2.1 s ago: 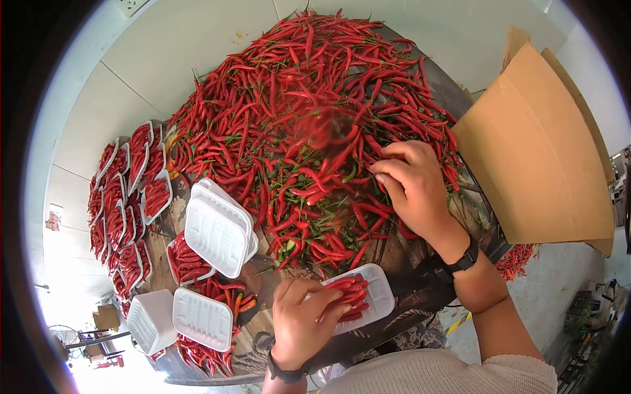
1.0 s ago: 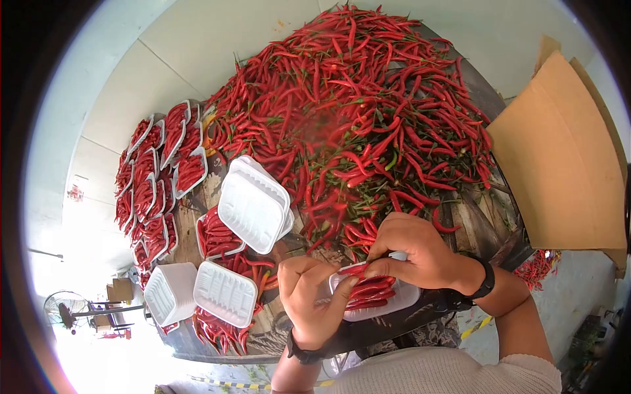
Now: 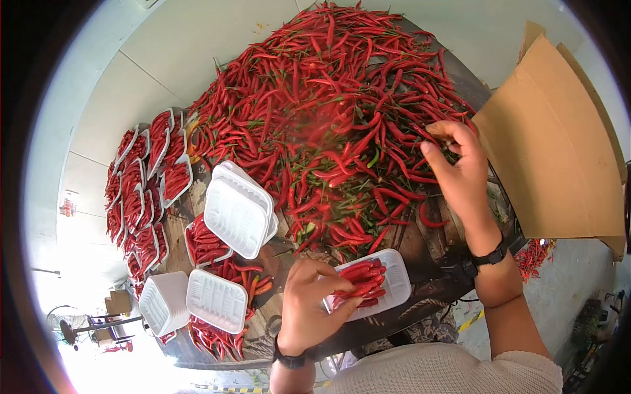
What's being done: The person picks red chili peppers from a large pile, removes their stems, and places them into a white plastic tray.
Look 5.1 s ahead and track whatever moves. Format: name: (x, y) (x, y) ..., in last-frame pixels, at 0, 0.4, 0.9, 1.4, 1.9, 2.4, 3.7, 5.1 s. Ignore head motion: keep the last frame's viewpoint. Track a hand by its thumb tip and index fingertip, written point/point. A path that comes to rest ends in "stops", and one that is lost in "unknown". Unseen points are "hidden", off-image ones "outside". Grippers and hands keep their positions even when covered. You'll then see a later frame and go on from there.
red chili pepper: hidden hidden (393, 197) (352, 232) (340, 272) (350, 272) (357, 267) hidden
red chili pepper: hidden hidden hidden hidden hidden hidden (386, 210) (346, 271)
left hand: (354, 300)/(347, 289) (352, 295)/(346, 285) (358, 290)/(348, 276) (351, 283)/(331, 267) (342, 279)/(332, 269) (343, 285)/(334, 275) (339, 274)/(331, 268) (339, 283)/(331, 274)
right hand: (426, 142)/(433, 135) (403, 170)/(416, 166) (413, 206)/(418, 198) (376, 237)/(382, 225) (354, 263)/(361, 251) (363, 276)/(364, 272) (410, 204)/(406, 196) (367, 269)/(367, 257)

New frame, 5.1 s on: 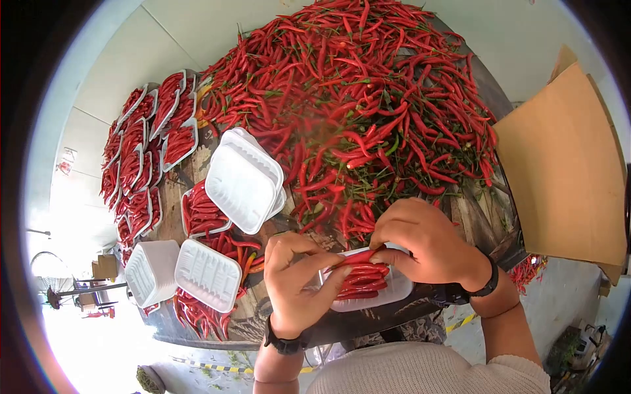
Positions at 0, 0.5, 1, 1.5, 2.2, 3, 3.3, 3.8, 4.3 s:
left hand: (344, 270)/(338, 260) (302, 243)/(289, 242) (308, 244)/(295, 229) (332, 256)/(323, 251) (333, 258)/(321, 255) (344, 268)/(333, 257) (346, 272)/(336, 264) (340, 258)/(335, 251) (350, 264)/(350, 256)
right hand: (377, 259)/(379, 247) (387, 238)/(380, 224) (378, 282)/(379, 274) (375, 282)/(379, 272) (431, 195)/(434, 186) (370, 256)/(363, 246) (372, 270)/(371, 254) (367, 275)/(373, 263) (362, 279)/(372, 264)

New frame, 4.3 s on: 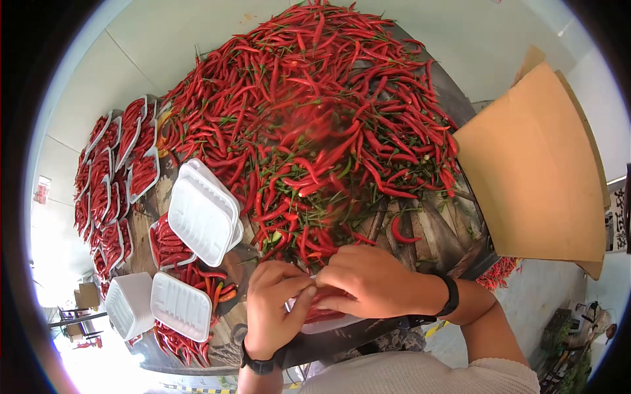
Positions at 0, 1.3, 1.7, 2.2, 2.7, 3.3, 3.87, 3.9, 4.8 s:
thin curved red chili pepper: hidden (336, 265) (332, 265) (610, 165) hidden hidden hidden hidden hidden
red chili pepper: hidden hidden hidden hidden hidden (353, 197) (312, 273) (312, 273) (318, 281)
left hand: (311, 290)/(311, 282) (308, 292)/(295, 274) (313, 296)/(303, 286) (305, 291)/(296, 286) (302, 286)/(291, 283) (299, 287)/(286, 274) (306, 288)/(294, 277) (306, 288)/(294, 278) (305, 295)/(296, 285)
right hand: (324, 303)/(332, 289) (346, 264)/(344, 246) (334, 276)/(334, 261) (613, 181)/(625, 180) (411, 155)/(415, 152) (380, 199)/(384, 189) (331, 279)/(332, 263) (331, 277)/(333, 262) (368, 214)/(368, 196)

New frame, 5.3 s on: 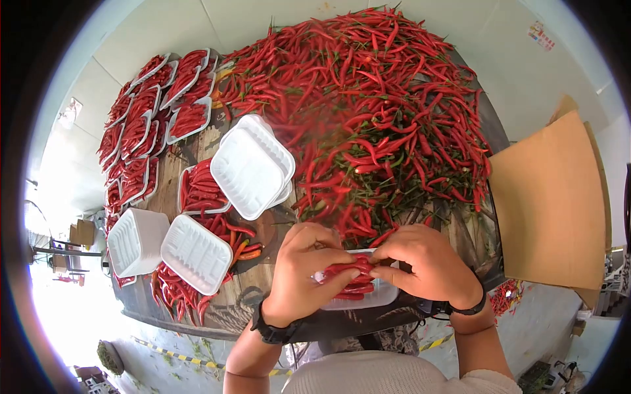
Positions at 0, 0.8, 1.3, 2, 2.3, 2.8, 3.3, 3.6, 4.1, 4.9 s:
red chili pepper: (347, 268) (358, 256) (358, 256) hidden hidden hidden hidden hidden hidden hidden
red chili pepper: hidden hidden (425, 172) (381, 206) (344, 253) (340, 266) (345, 259) (348, 258) (352, 272) (357, 267)
left hand: (353, 276)/(349, 258) (349, 270)/(337, 243) (356, 277)/(342, 250) (350, 263)/(341, 246) (344, 262)/(338, 248) (348, 271)/(340, 264) (345, 271)/(338, 254) (346, 270)/(343, 255) (354, 288)/(350, 276) (353, 281)/(350, 270)
right hand: (374, 276)/(378, 264) (360, 304)/(369, 303) (429, 176)/(438, 178) (380, 239)/(394, 235) (356, 282)/(369, 270) (362, 263)/(357, 229) (370, 260)/(377, 247) (361, 267)/(373, 250) (367, 280)/(363, 271) (366, 271)/(367, 265)

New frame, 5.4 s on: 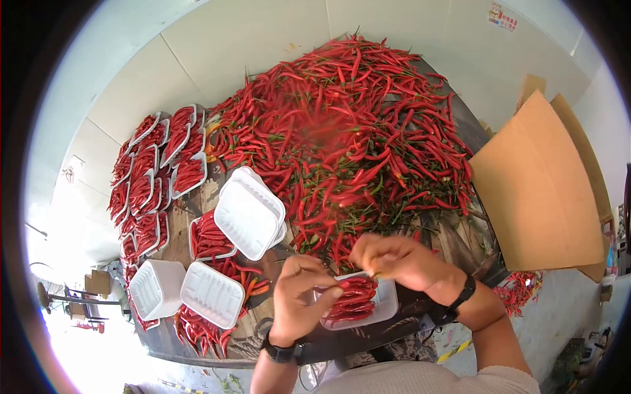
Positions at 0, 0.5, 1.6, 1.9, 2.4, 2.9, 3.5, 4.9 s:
small red chili pepper: hidden hidden (344, 266) (194, 293) (180, 335) (184, 334) hidden hidden
red chili pepper: hidden hidden hidden hidden hidden (385, 182) (355, 256) (354, 310)
plump red chili pepper: hidden hidden hidden hidden hidden (382, 190) (340, 250) (301, 257)
left hand: (343, 293)/(336, 285) (306, 282)/(299, 273) (326, 282)/(318, 273) (199, 312)/(190, 314) (182, 327)/(178, 330) (186, 320)/(182, 321) (328, 256)/(328, 243) (281, 240)/(291, 234)
right hand: (371, 265)/(370, 277) (420, 184)/(423, 178) (363, 256)/(364, 244) (383, 214)/(380, 204) (376, 175)/(372, 167) (388, 195)/(390, 174) (349, 267)/(350, 242) (368, 322)/(361, 316)

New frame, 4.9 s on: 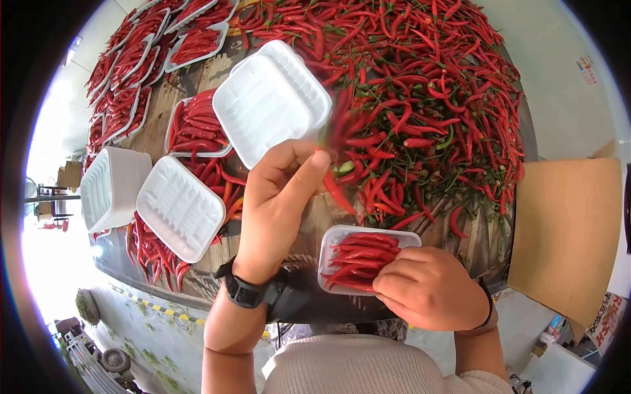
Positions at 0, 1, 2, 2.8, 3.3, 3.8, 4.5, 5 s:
plump red chili pepper: (335, 190) (344, 200) (346, 204) (377, 242) (398, 231) (401, 248) (387, 259) (375, 248)
left hand: (316, 156)/(330, 151) (334, 168)/(338, 161) (335, 174)/(340, 162) (380, 240)/(372, 213) (385, 249)/(380, 224) (380, 254)/(381, 241) (384, 271)/(383, 246) (372, 226)/(370, 213)
right hand: (383, 300)/(382, 292) (405, 303)/(407, 275) (404, 285)/(413, 287) (411, 245)/(429, 200) (409, 237)/(425, 222) (416, 254)/(428, 243) (397, 282)/(400, 262) (387, 273)/(398, 262)

